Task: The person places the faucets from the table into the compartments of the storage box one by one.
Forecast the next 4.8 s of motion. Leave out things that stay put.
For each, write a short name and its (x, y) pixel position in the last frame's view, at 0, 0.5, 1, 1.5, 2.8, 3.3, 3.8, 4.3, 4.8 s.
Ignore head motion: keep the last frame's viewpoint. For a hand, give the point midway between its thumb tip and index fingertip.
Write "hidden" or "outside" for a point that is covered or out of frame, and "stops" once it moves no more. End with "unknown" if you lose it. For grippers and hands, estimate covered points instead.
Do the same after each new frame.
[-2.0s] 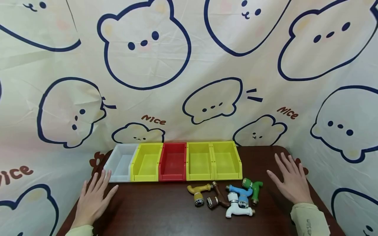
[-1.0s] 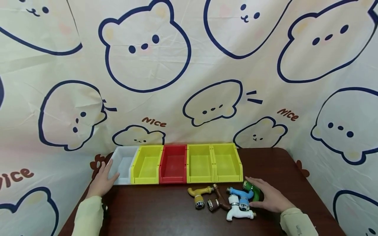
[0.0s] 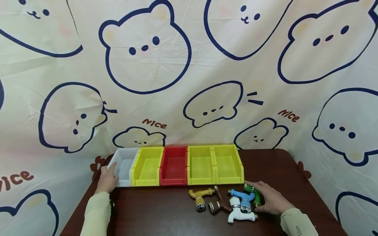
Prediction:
green faucet: (255, 193) (256, 193) (259, 178) (242, 158) (226, 159) (224, 162) (223, 165) stops
right hand: (246, 196) (247, 197) (249, 182) (233, 160) (216, 160) (215, 163) (216, 166) stops

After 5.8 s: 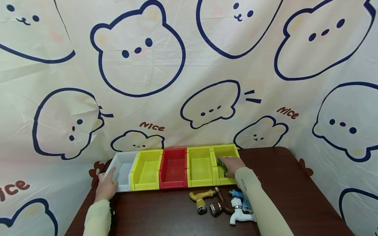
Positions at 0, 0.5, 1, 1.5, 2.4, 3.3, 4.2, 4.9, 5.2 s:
blue faucet: (240, 197) (240, 197) (240, 197) (240, 197) (244, 197) (244, 197) (236, 185) (216, 165) (209, 160)
right hand: (217, 167) (217, 166) (217, 163) (229, 177) (235, 201) (236, 202) (230, 188) (209, 169) (202, 164)

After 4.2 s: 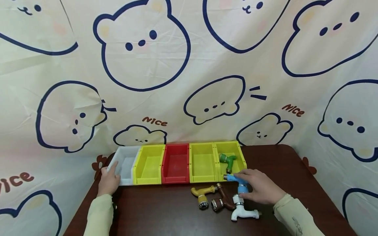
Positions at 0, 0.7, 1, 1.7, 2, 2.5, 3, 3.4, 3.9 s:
blue faucet: (239, 182) (219, 162) (212, 156) (204, 154) (201, 155) (200, 154) (199, 155) (198, 156) (197, 158)
right hand: (232, 185) (212, 166) (205, 160) (196, 158) (194, 159) (193, 158) (194, 158) (193, 161) (193, 167)

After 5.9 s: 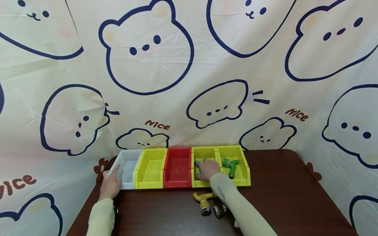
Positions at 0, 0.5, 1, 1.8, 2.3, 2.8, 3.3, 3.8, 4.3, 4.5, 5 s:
white faucet: (236, 224) (236, 224) (236, 224) (236, 224) (236, 224) (236, 224) (236, 224) (243, 214) (243, 213) (244, 212) (238, 191)
right hand: (194, 173) (193, 171) (193, 170) (193, 171) (194, 170) (206, 173) (226, 194) (235, 213) (235, 214) (236, 211) (232, 190)

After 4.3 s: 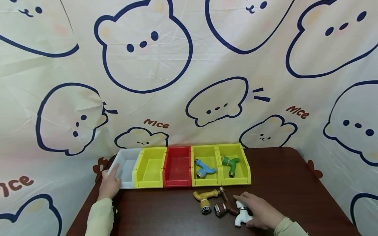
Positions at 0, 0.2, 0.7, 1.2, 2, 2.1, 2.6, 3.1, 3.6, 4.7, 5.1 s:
white faucet: (244, 215) (245, 214) (239, 193) (225, 179) (198, 166) (195, 165) (185, 162) (180, 161) (178, 163) (174, 170) (175, 171)
right hand: (235, 212) (236, 210) (232, 189) (216, 176) (190, 162) (187, 162) (178, 161) (173, 165) (172, 168) (171, 174) (171, 175)

